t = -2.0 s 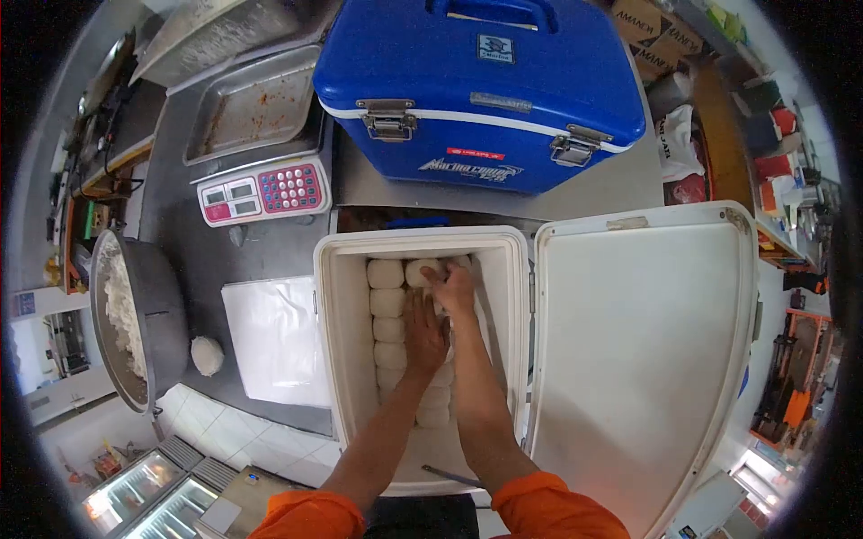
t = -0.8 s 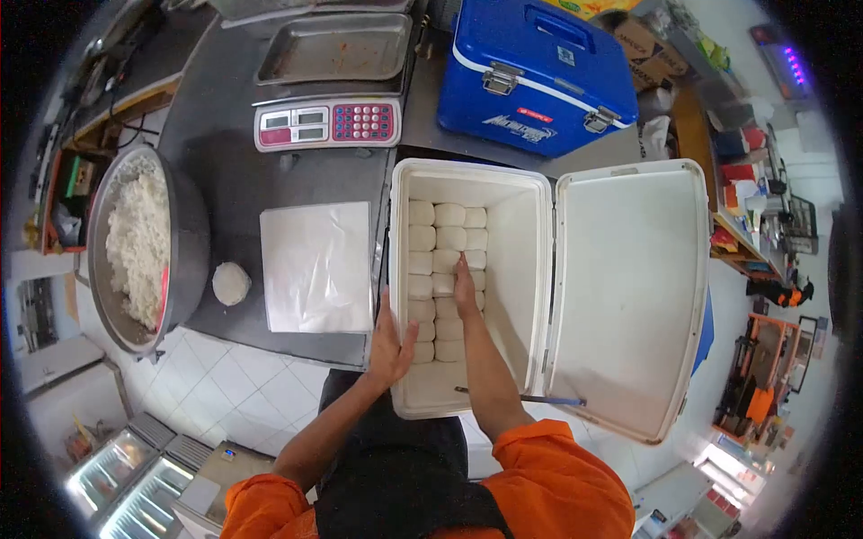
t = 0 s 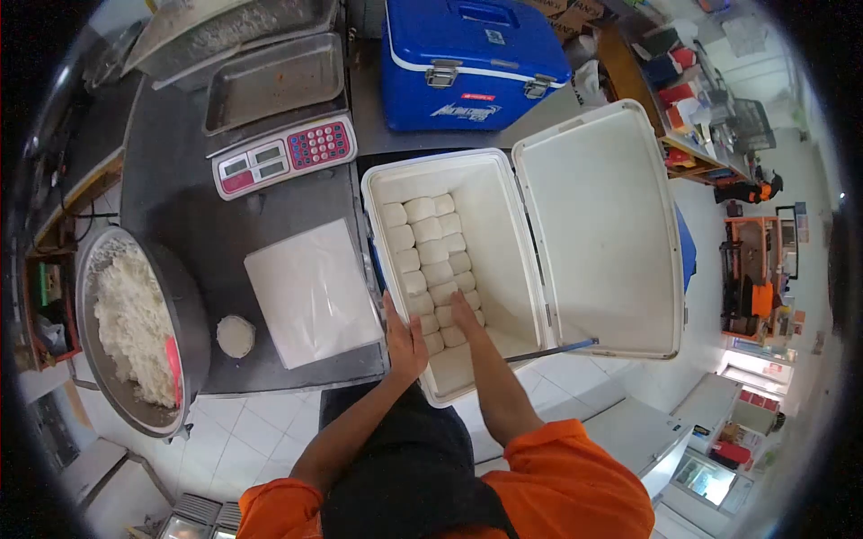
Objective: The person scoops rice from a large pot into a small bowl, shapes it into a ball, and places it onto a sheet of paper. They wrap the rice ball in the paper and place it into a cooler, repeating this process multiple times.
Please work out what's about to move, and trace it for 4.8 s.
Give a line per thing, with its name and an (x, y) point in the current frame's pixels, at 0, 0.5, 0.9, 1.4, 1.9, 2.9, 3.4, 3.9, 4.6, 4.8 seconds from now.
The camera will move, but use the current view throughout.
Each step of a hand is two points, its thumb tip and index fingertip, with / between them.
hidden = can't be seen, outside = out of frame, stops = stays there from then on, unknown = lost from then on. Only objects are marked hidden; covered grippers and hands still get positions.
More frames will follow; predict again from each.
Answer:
small white bowl: (236, 337) (236, 337) (236, 337) (253, 360) (305, 292) (208, 460) (152, 449) (124, 417) stops
pink rice paddle: (174, 364) (174, 364) (174, 364) (174, 364) (174, 364) (177, 390) (197, 342) (136, 276) (155, 307) (171, 360)
molded rice ball: (235, 336) (235, 336) (235, 336) (251, 358) (307, 299) stops
left hand: (415, 318)/(387, 296) (348, 351)/(344, 338) (253, 394)/(263, 386) (226, 341)/(253, 336) (324, 305)/(311, 279) (192, 464)/(200, 450) (143, 451)/(143, 441) (116, 416)/(116, 406) stops
right hand: (452, 291)/(456, 284) (469, 272)/(471, 271) (258, 358)/(251, 314) (243, 389)/(259, 327) (374, 412)/(410, 383) (155, 393)/(156, 385) (179, 372)/(180, 368) (116, 301)/(121, 291) (140, 331)/(140, 320) (154, 384)/(152, 368)

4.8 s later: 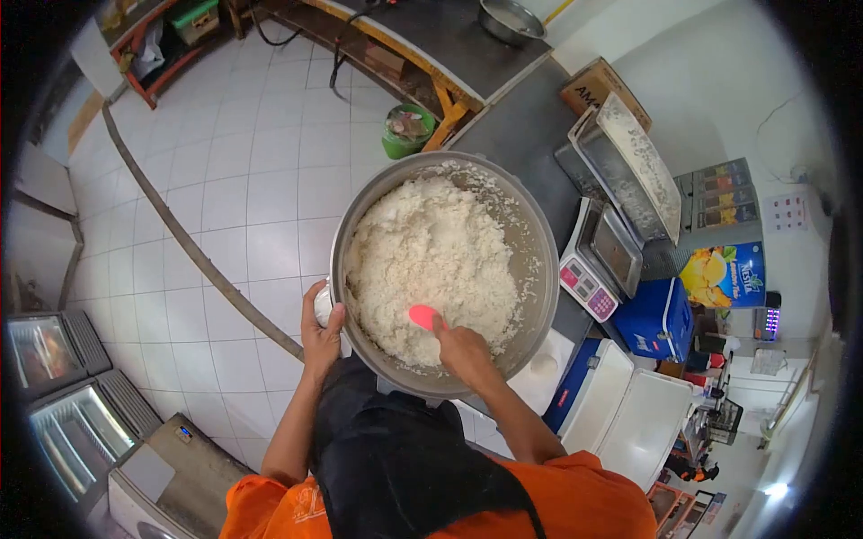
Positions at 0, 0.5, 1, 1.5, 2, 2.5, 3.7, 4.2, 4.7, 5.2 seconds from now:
small white bowl: (325, 306) (326, 305) (326, 305) (322, 305) (319, 302) (315, 302) (399, 287) (402, 302) (445, 303) (447, 283)
pink rice paddle: (426, 318) (478, 256) (497, 292) (479, 306) (454, 345) (447, 350) (434, 360) (474, 314) (454, 301) (498, 297)
left hand: (342, 303)/(326, 282) (341, 304)/(325, 284) (340, 304)/(325, 283) (339, 303)/(327, 285) (337, 301)/(325, 282) (302, 296)/(304, 278) (377, 266)/(398, 258) (382, 278)/(403, 278) (434, 276)/(453, 282) (430, 262)/(452, 263)
right hand: (448, 339)/(441, 319) (484, 265)/(486, 267) (505, 313)/(506, 302) (483, 316)/(482, 325) (466, 363)/(465, 352) (458, 352)/(450, 354) (463, 365)/(452, 357) (489, 322)/(475, 318) (477, 337)/(473, 313) (520, 322)/(533, 302)

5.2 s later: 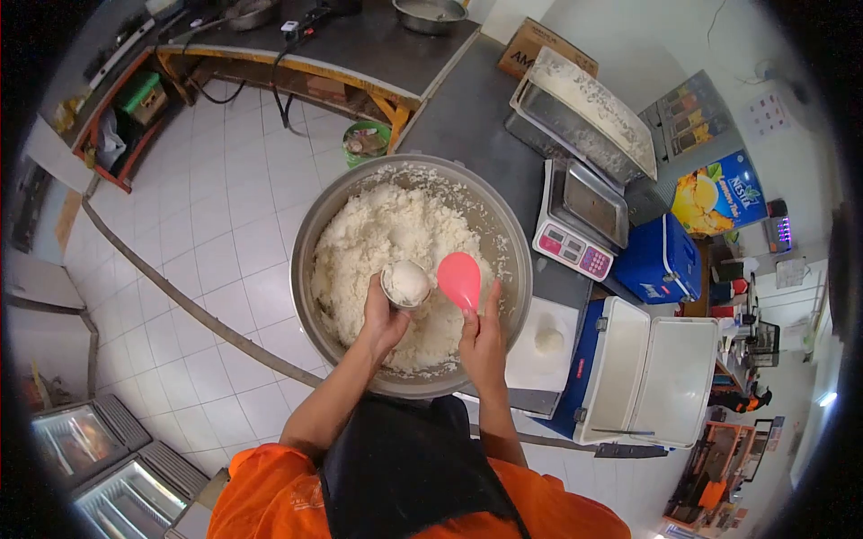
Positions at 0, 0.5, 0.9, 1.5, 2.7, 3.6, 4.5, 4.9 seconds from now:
small white bowl: (405, 284) (412, 284) (401, 275) (434, 298) (412, 285) (413, 272) (505, 358) (502, 346)
pink rice paddle: (461, 284) (448, 300) (489, 297) (446, 285) (455, 306) (471, 320) (422, 335) (422, 335)
left hand: (384, 269)/(407, 263) (399, 260)/(417, 261) (381, 256)/(404, 252) (417, 272)/(437, 276) (388, 274)/(415, 267) (385, 257)/(416, 246) (487, 355)/(500, 357) (494, 362)/(484, 352)
right hand: (477, 305)/(486, 281) (482, 322)/(464, 298) (514, 308)/(507, 286) (478, 319)/(464, 300) (465, 346)/(458, 326) (485, 344)/(492, 314) (498, 374)/(531, 346) (538, 385)/(543, 368)

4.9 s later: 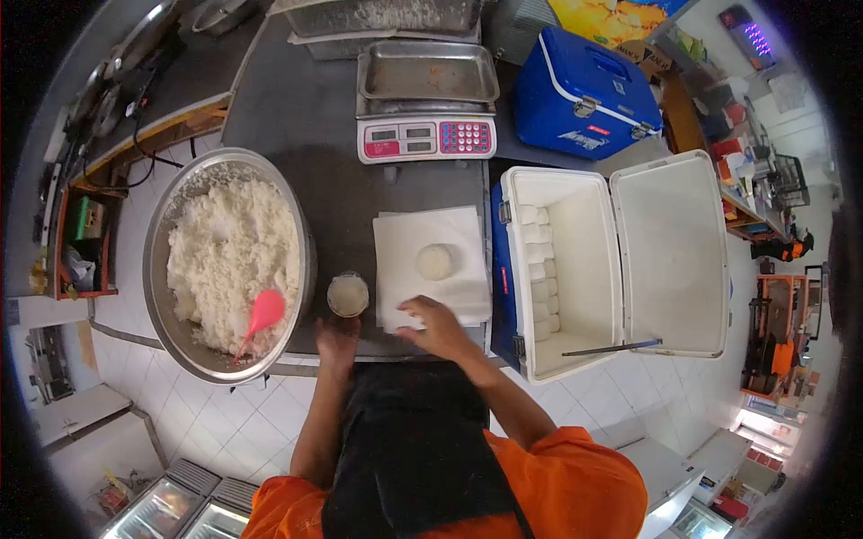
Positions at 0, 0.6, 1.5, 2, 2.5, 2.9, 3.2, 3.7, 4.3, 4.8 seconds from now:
molded rice ball: (434, 261) (434, 261) (434, 261) (434, 261) (434, 261) (434, 261) (434, 261) (434, 261) (434, 280) (436, 279)
left hand: (344, 317)/(345, 306) (428, 315)/(416, 296) (399, 277)/(404, 261) (447, 306)/(444, 281) (443, 301)/(441, 279) (442, 300)/(440, 279) (442, 300)/(441, 279) (432, 304)/(436, 289) (429, 298)/(432, 285) (412, 276)/(413, 254)
right hand: (398, 333)/(404, 307) (465, 298)/(462, 300) (467, 273)/(463, 271) (437, 239)/(440, 227) (438, 246)/(438, 227) (442, 251)/(437, 226) (440, 248)/(438, 233) (449, 298)/(447, 289) (448, 300)/(451, 292) (460, 279)/(467, 267)

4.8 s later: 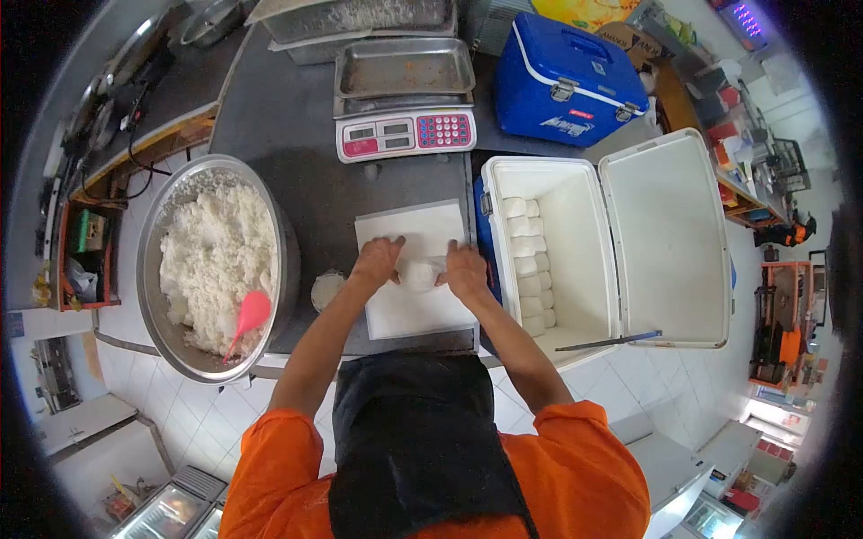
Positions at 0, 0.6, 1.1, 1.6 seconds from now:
molded rice ball: (421, 275) (411, 281) (424, 274) (563, 298)
white wrapping paper sheet: (421, 275) (411, 281) (423, 274) (564, 297)
left hand: (394, 273)/(395, 250) (403, 301)/(393, 271) (412, 293)/(411, 269) (553, 279)/(560, 282)
right hand: (444, 274)/(451, 262) (407, 301)/(430, 270) (413, 285)/(437, 261) (563, 313)/(570, 272)

